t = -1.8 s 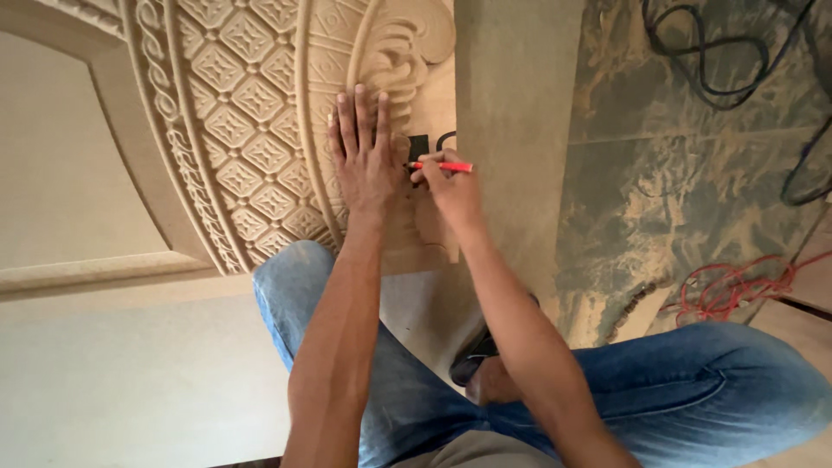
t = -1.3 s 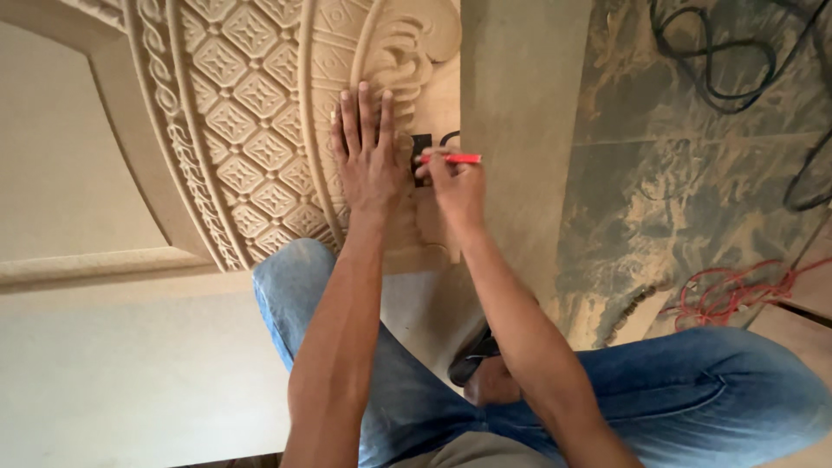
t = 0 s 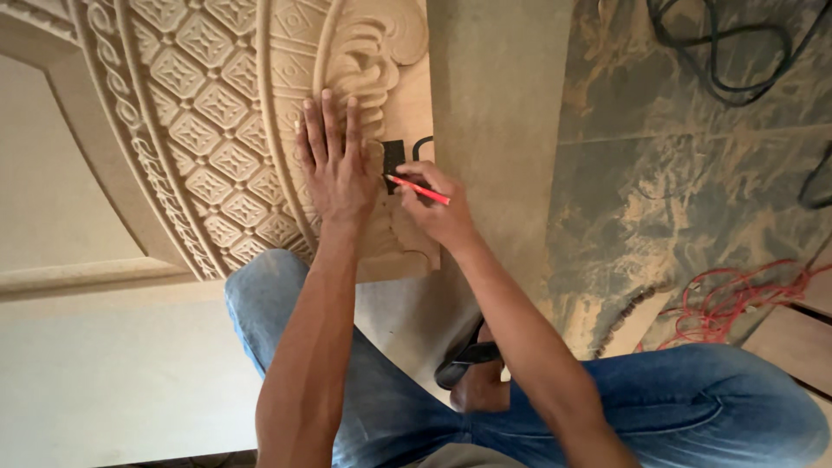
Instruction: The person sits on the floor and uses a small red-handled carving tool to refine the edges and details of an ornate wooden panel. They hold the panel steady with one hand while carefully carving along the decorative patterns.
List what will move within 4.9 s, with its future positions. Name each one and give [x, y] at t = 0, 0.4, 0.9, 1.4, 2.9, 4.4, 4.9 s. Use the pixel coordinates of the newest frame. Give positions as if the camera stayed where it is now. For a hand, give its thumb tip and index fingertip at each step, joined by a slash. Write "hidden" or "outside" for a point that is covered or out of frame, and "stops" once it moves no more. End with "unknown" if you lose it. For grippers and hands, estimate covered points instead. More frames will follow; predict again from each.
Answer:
red pencil-like carving tool: [420, 190] [420, 202] [432, 206] [419, 212] [420, 194] [418, 213] [426, 210]
left hand: [366, 142]/[350, 97] [365, 139]/[349, 95] [371, 142]/[353, 93] [380, 194]/[353, 98] [369, 181]/[352, 93] [378, 193]/[351, 96] [374, 212]/[349, 101]
right hand: [404, 187]/[398, 173] [404, 195]/[400, 184] [415, 197]/[411, 191] [402, 201]/[404, 195] [404, 193]/[400, 191] [399, 205]/[398, 201] [415, 210]/[406, 201]

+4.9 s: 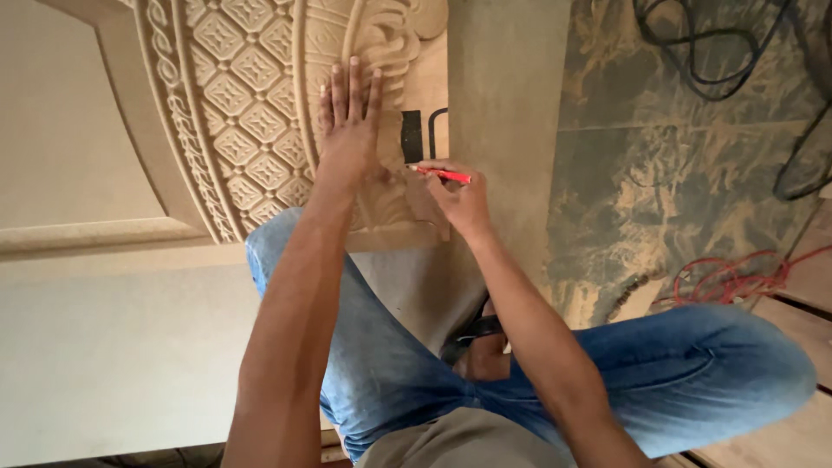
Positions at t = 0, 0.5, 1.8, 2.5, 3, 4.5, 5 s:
red pencil-like carving tool: [442, 174] [437, 176] [441, 199] [435, 207] [431, 219] [439, 216] [441, 217]
left hand: [391, 180]/[375, 69] [394, 177]/[373, 83] [395, 176]/[378, 97] stops
right hand: [431, 174]/[423, 166] [423, 181]/[411, 169] [429, 192]/[425, 178] [422, 198]/[422, 188] [417, 207]/[419, 200] [424, 210]/[423, 203] [425, 208]/[423, 202]

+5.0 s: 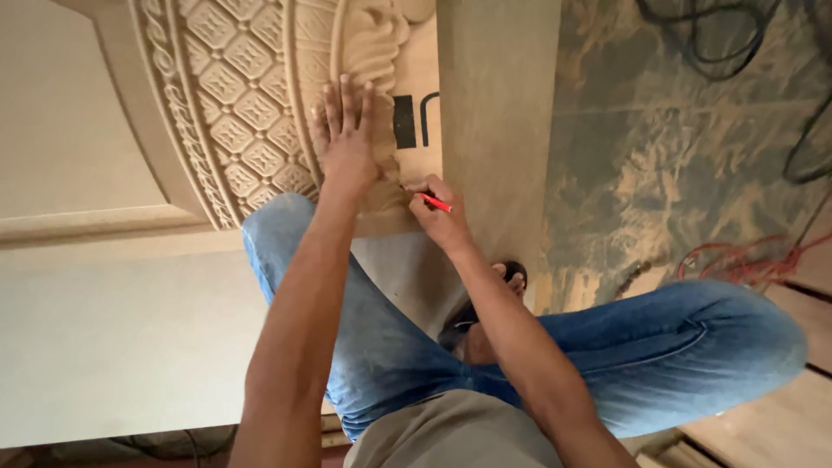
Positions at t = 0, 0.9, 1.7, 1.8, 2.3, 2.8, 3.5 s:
left hand: [381, 167]/[367, 80] [380, 227]/[385, 185] stops
right hand: [417, 193]/[415, 187] [419, 196]/[414, 188] [417, 199]/[417, 192] [417, 201]/[416, 193] [420, 205]/[420, 201] [427, 207]/[424, 200] [427, 198]/[424, 193]

